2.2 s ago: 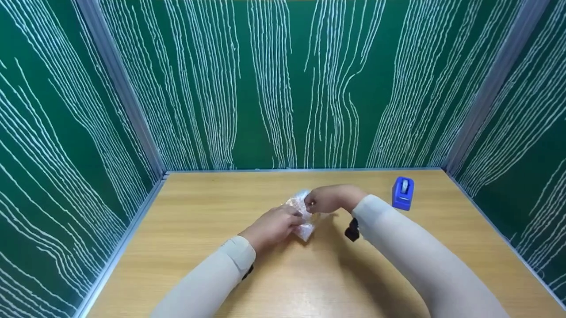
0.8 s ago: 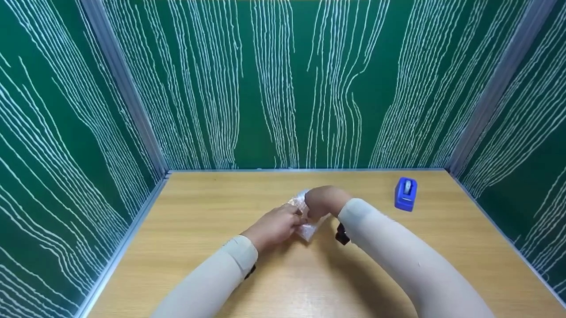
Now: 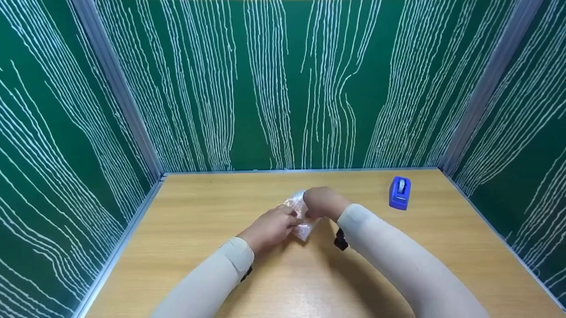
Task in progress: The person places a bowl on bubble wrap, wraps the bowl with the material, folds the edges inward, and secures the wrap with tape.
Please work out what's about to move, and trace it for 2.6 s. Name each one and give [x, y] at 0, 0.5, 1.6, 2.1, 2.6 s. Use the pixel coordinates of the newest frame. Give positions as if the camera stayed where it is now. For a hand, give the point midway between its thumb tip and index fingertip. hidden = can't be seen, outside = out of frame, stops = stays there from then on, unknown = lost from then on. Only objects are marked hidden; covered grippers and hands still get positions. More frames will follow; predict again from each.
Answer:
left hand: [312, 223] [312, 223] [311, 223] [309, 220] [292, 208]
right hand: [322, 212] [324, 210] [322, 208] [322, 207] [333, 205]

